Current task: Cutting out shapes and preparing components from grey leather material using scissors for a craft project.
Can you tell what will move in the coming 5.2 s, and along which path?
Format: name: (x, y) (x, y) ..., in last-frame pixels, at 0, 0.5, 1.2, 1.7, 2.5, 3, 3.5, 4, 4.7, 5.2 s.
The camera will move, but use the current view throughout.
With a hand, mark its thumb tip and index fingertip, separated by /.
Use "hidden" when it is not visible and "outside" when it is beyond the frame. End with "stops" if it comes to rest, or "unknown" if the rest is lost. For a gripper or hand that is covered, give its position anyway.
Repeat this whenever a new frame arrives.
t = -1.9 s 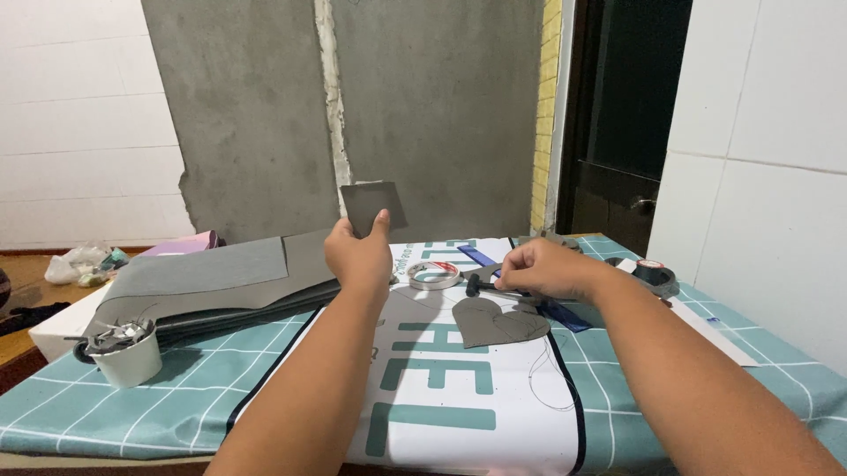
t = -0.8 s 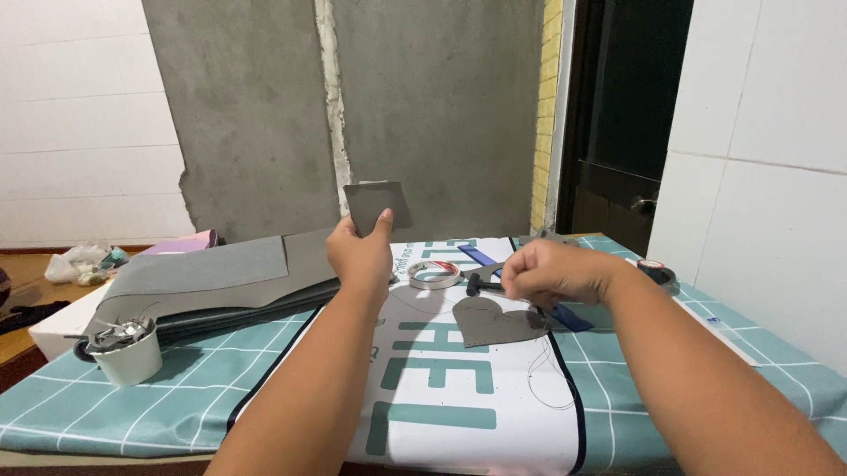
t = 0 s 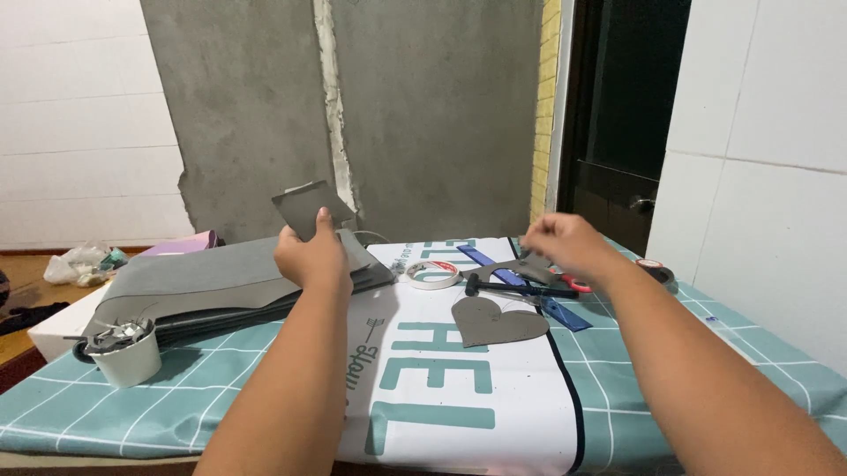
folded grey leather rectangle: (312, 209) (302, 211) (321, 208) (392, 207) (453, 220) (454, 227) stops
needle with grey thread: (528, 270) (529, 302) (538, 315) (530, 260) (500, 261) (493, 279) (489, 274) (488, 269) (484, 261) (483, 252)
left hand: (322, 220)/(311, 229) (317, 215)/(308, 227) (329, 215)/(319, 221) (397, 220)/(389, 218) (457, 239)/(464, 229) (455, 241)/(459, 236) stops
right hand: (520, 241)/(524, 243) (529, 306)/(529, 305) (533, 314)/(547, 316) (531, 245)/(527, 250) (499, 264)/(505, 261) (494, 275)/(494, 279) (488, 277)/(493, 283) (487, 270)/(492, 281) (489, 263)/(490, 275) (486, 252)/(486, 262)

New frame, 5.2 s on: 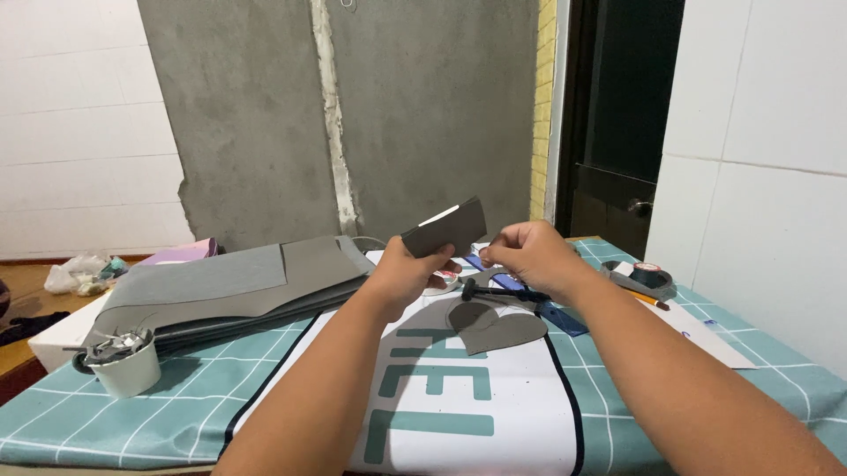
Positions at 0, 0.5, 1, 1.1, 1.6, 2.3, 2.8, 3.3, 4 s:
folded grey leather rectangle: (446, 231) (453, 238) (448, 254) (447, 253) (443, 250) (456, 260) (449, 264) (458, 268) (463, 275)
left hand: (456, 249)/(457, 246) (471, 253)/(470, 235) (478, 251)/(471, 240) (479, 255)/(474, 237) (466, 241)/(461, 231) (456, 234)/(463, 225) (476, 253)/(461, 245) (455, 242)/(456, 233) (457, 239)/(462, 233)
right hand: (484, 255)/(484, 265) (490, 243)/(494, 249) (486, 244)/(492, 253) (485, 243)/(490, 253) (481, 242)/(484, 248) stops

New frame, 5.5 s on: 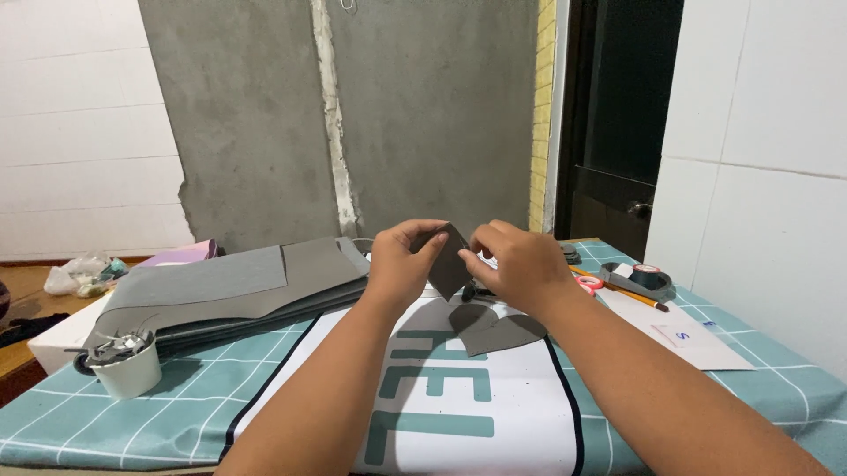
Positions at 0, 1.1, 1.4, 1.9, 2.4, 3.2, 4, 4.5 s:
folded grey leather rectangle: (449, 262) (462, 275) (455, 264) (454, 274) (457, 279) stops
needle with grey thread: hidden hidden (459, 244) (461, 251) (468, 250) (500, 247) (470, 267) (484, 262)
left hand: (445, 236)/(447, 225) (466, 253)/(472, 239) (439, 234)/(447, 230) (449, 236)/(455, 236) (452, 241)/(458, 240) (453, 242)/(459, 240) (452, 251)/(458, 247) (452, 249)/(459, 244)
right hand: (466, 252)/(480, 254) (480, 247)/(486, 251) (498, 225)/(499, 213) (498, 253)/(472, 241) (477, 246)/(474, 245) (516, 247)/(516, 247) (476, 268)/(461, 257) (492, 263)/(492, 267)

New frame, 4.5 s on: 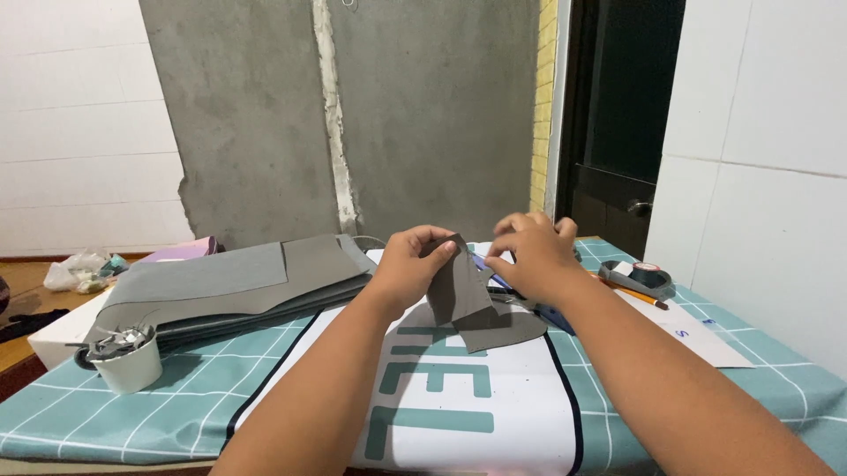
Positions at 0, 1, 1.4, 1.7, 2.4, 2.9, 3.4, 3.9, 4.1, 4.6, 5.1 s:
needle with grey thread: (484, 259) (488, 260) (473, 262) (480, 258) (474, 259) (488, 270) (477, 261) (475, 276) (474, 268) (489, 278) (477, 267)
right hand: (493, 260)/(493, 264) (499, 260)/(500, 262) (477, 263)/(467, 252) (490, 260)/(490, 261) (474, 259)/(474, 259) (499, 275)/(497, 262) (485, 263)/(482, 265) (488, 281)/(476, 244) (479, 267)/(472, 261) (500, 280)/(500, 285) (481, 268)/(473, 254)

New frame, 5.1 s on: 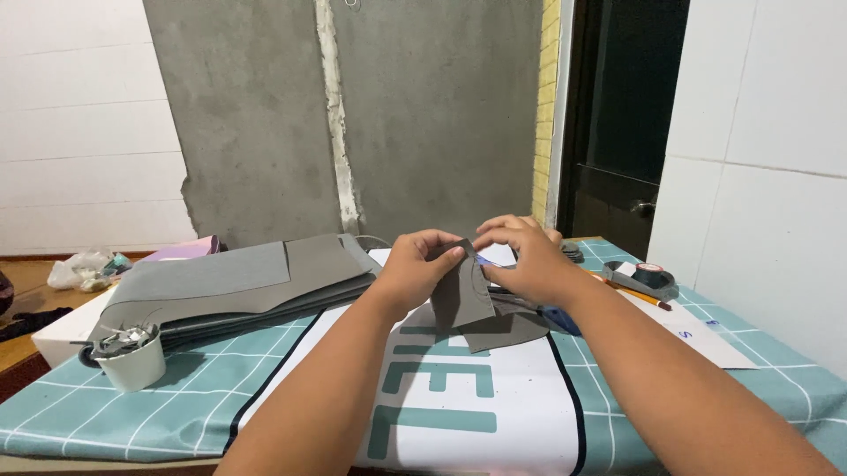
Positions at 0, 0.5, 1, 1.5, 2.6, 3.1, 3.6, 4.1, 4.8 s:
needle with grey thread: (479, 267) (486, 267) (481, 268) (493, 259) (481, 255) (488, 252) (493, 252) (500, 254) (495, 263)
left hand: (462, 254)/(467, 249) (461, 252)/(466, 246) (461, 251)/(466, 246) (460, 252)/(465, 248) (463, 253)/(468, 249) (465, 256)/(470, 253) (468, 260)/(472, 257) (473, 266)/(477, 265) (477, 268)/(481, 268)
right hand: (483, 268)/(475, 254) (495, 269)/(496, 270) (483, 272)/(477, 239) (503, 257)/(502, 254) (488, 256)/(487, 254) (502, 253)/(500, 252) (509, 251)/(505, 252) (517, 251)/(513, 251) (507, 266)/(505, 265)

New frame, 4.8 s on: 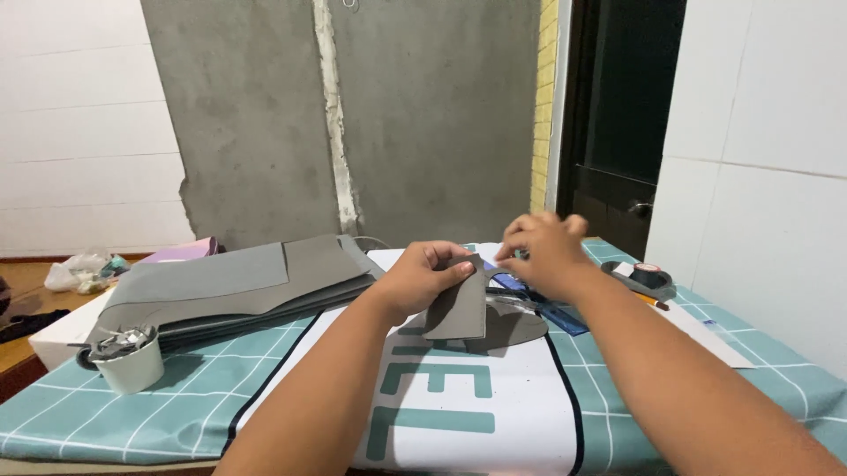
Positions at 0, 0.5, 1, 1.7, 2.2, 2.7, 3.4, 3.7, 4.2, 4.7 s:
folded grey leather rectangle: (458, 300) (462, 301) (468, 291) (463, 284) (468, 307) (466, 310) (488, 278) (473, 271) stops
heart-shaped grey leather piece: (506, 328) (506, 328) (506, 328) (506, 328) (506, 328) (492, 342) (484, 334) stops
left hand: (475, 268)/(479, 269) (476, 269)/(480, 262) (463, 291)/(458, 237) (468, 278)/(463, 238) (486, 314)/(490, 267) (485, 317)/(490, 274) (489, 301)/(478, 257) (465, 272)/(471, 268) (458, 267)/(462, 265) (445, 243)/(462, 262)
right hand: (505, 267)/(504, 266) (529, 254)/(529, 256) (498, 246)/(484, 215) (504, 277)/(491, 274) (509, 268)/(498, 283) (498, 269)/(491, 286) (511, 267)/(507, 255) (504, 247)/(499, 257) (500, 254)/(488, 246) (504, 244)/(498, 247)

